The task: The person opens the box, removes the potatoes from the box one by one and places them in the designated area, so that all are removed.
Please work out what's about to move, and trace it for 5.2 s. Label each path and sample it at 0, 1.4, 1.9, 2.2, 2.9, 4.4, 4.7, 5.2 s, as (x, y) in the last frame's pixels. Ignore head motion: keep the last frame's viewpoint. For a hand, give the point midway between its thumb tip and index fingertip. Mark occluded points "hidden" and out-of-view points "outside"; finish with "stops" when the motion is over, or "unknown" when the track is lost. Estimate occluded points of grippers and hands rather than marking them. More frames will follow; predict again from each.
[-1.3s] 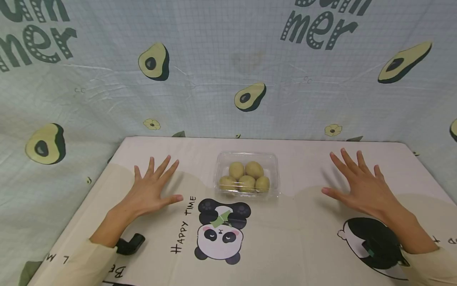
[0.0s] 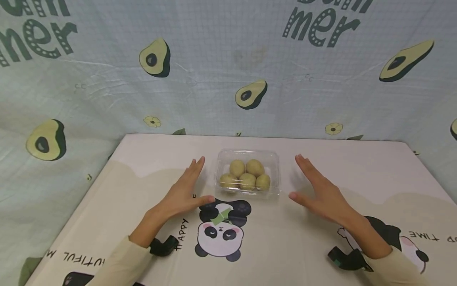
left hand: (206, 178) (217, 178) (216, 180) (216, 181) (219, 179) (217, 177) unknown
right hand: (291, 176) (268, 178) (268, 181) (268, 182) (266, 181) (264, 178) stops

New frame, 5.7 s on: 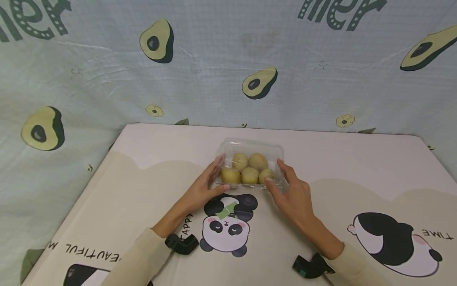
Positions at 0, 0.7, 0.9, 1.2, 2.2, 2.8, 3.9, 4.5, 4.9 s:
right hand: (270, 171) (274, 167) (275, 166) (275, 163) (275, 151) (284, 142) (278, 145) stops

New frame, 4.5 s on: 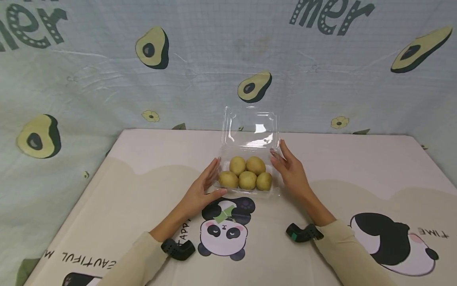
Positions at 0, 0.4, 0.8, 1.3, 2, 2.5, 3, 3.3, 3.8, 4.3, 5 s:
right hand: (273, 149) (274, 150) (272, 152) (273, 151) (276, 148) (265, 149) (244, 156) (236, 161) (228, 171) (226, 179) (225, 183)

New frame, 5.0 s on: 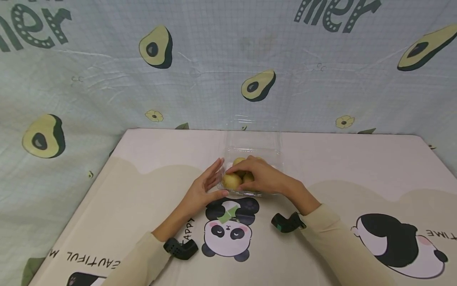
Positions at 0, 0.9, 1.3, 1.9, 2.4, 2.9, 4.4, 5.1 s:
small yellow potato: (232, 182) (232, 181) (232, 179) (236, 170) (240, 163) (253, 150) (300, 143) (301, 147)
right hand: (229, 183) (226, 181) (226, 179) (230, 170) (235, 162) (249, 150) (296, 143) (298, 146)

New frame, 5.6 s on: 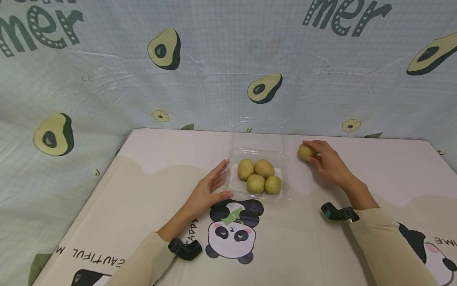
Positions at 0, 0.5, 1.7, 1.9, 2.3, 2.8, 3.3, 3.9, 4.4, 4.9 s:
right hand: (304, 151) (306, 152) (307, 151) (307, 151) (306, 150) (302, 146) (287, 145) (266, 154) (252, 162) (245, 166)

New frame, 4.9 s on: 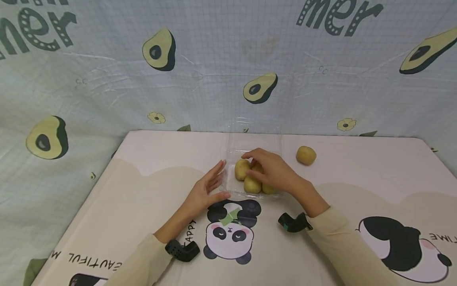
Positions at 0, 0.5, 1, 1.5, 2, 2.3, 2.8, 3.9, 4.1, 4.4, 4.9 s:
small yellow potato: (242, 169) (238, 171) (238, 171) (237, 172) (237, 172) (237, 172) (237, 172) (241, 164) (244, 160) (250, 155) (259, 151)
right hand: (242, 166) (238, 168) (233, 171) (232, 171) (231, 170) (231, 171) (230, 171) (235, 164) (238, 161) (245, 157) (254, 150)

